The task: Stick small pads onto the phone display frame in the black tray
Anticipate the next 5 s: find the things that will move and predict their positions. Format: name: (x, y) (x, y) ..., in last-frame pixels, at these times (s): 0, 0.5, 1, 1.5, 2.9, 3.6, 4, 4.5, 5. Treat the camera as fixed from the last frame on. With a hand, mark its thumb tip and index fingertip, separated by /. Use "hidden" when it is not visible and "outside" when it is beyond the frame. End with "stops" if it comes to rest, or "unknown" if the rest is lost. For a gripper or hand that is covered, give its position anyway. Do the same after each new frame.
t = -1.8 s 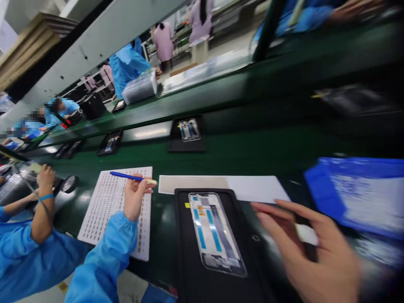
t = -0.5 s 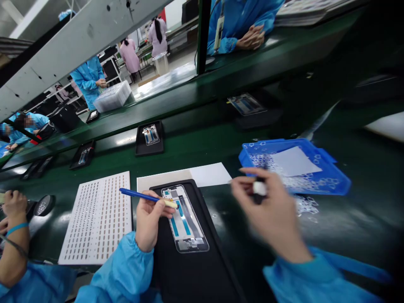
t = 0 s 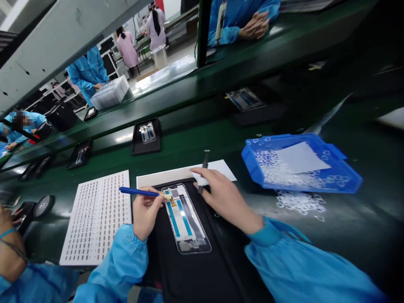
blue pen-shaped tool: (145, 193) (148, 196) (156, 197) (163, 199) (154, 206) (158, 202) (166, 211) (173, 209) (143, 196)
black tweezers with white wrap: (203, 173) (197, 203) (198, 207) (199, 206) (203, 205) (204, 216) (199, 206) stops
black tray with phone display frame: (185, 221) (186, 233) (191, 251) stops
left hand: (164, 195)/(154, 193) (167, 198)/(160, 197) (172, 200)/(169, 199) (176, 205)/(176, 205) (174, 205)/(170, 204) (178, 207)/(175, 205) (178, 208)/(177, 208) (181, 207)/(180, 207) (161, 198)/(164, 200)
right hand: (202, 182)/(192, 172) (197, 207)/(182, 199) (196, 213)/(183, 201) (197, 212)/(185, 201) (190, 208)/(187, 200) (190, 208)/(185, 203) (199, 211)/(184, 201) (201, 212)/(185, 200) (196, 209)/(184, 202)

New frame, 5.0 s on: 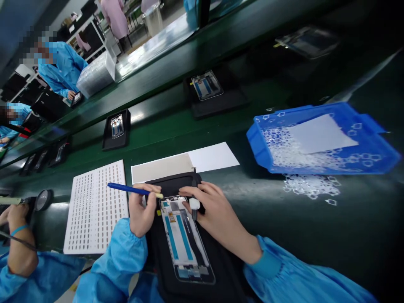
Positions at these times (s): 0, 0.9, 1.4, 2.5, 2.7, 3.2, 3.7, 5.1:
blue pen-shaped tool: (134, 190) (185, 226) (160, 197) (180, 186) (180, 186) (180, 188) (180, 187) (153, 257)
black tweezers with white wrap: (194, 197) (208, 197) (214, 193) (206, 195) (206, 196) (205, 196) (206, 196) (239, 205)
black tray with phone display frame: (186, 239) (186, 239) (186, 239) (186, 239) (186, 239) (186, 239) (186, 239) (176, 246)
left hand: (154, 191)/(157, 193) (166, 204)/(175, 198) (158, 194)/(165, 188) (175, 195)/(175, 198) (175, 196)/(175, 198) (175, 195)/(176, 198) (174, 195)/(175, 198) (152, 254)/(151, 231)
right hand: (192, 199)/(179, 193) (200, 195)/(186, 185) (192, 192)/(196, 194) (187, 192)/(197, 198) (188, 192)/(197, 198) (188, 191)/(197, 200) (189, 191)/(198, 200) (223, 197)/(211, 188)

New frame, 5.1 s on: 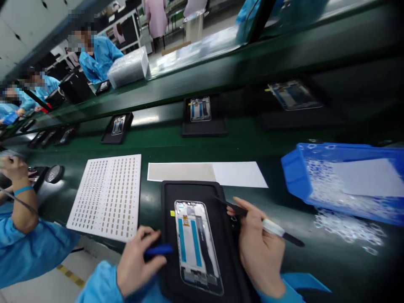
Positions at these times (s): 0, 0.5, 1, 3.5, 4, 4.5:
blue pen-shaped tool: (158, 251) (122, 166) (112, 138) (69, 231) (67, 236) (108, 217)
black tweezers with white wrap: (265, 224) (284, 201) (227, 191) hidden hidden (207, 225)
black tray with phone display frame: (196, 245) (154, 156) (163, 118) stops
left hand: (158, 249)/(159, 227) (137, 168)/(134, 163) (116, 140)/(112, 141) (84, 225)/(81, 224) (82, 229)/(80, 230) (131, 216)/(124, 215)
right hand: (250, 212)/(234, 201) (263, 184)/(254, 171) (221, 187)/(209, 179) unknown

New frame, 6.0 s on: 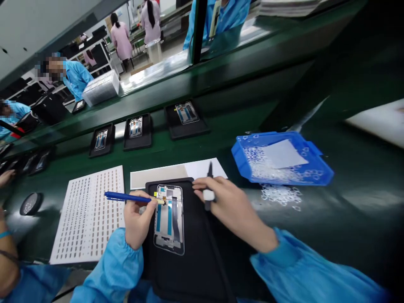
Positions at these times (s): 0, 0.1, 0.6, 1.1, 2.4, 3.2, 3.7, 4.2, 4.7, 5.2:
blue pen-shaped tool: (134, 198) (134, 198) (148, 199) (159, 196) (180, 222) (188, 177) (185, 174) (172, 189) (175, 192) (175, 193)
black tweezers with white wrap: (209, 189) (194, 185) (186, 195) (186, 196) (190, 199) (207, 155) (218, 160) (199, 200) (195, 201) (195, 201)
black tray with phone display frame: (172, 221) (171, 221) (177, 239) stops
left hand: (153, 199)/(146, 198) (152, 199)/(146, 198) (162, 201)/(161, 202) (169, 198)/(169, 199) (162, 210)/(169, 205) (173, 175)/(186, 174) (170, 172)/(183, 169) (168, 195)/(166, 200) stops
right hand: (204, 187)/(195, 183) (192, 189)/(182, 185) (183, 199)/(175, 195) (183, 199)/(175, 194) (184, 192)/(177, 191) (192, 156)/(198, 160) (202, 154)/(210, 161) (181, 193)/(190, 203) stops

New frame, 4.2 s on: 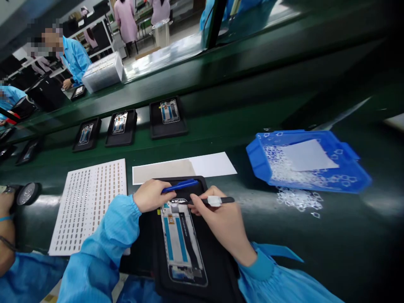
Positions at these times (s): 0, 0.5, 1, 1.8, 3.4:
blue pen-shaped tool: (179, 186) (182, 189) (182, 191) (184, 191) (153, 152)
black tweezers with white wrap: (211, 201) (206, 202) (206, 202) (206, 202) (324, 184)
black tray with phone display frame: (182, 241) (182, 241) (182, 241) (182, 241) (189, 148)
left hand: (175, 193)/(171, 198) (175, 196)/(173, 197) (175, 196)/(173, 197) (176, 197)/(174, 199) (167, 158)/(160, 150)
right hand: (191, 193)/(199, 204) (191, 194)/(198, 206) (191, 194)/(198, 206) (190, 194)/(197, 206) (340, 188)/(303, 172)

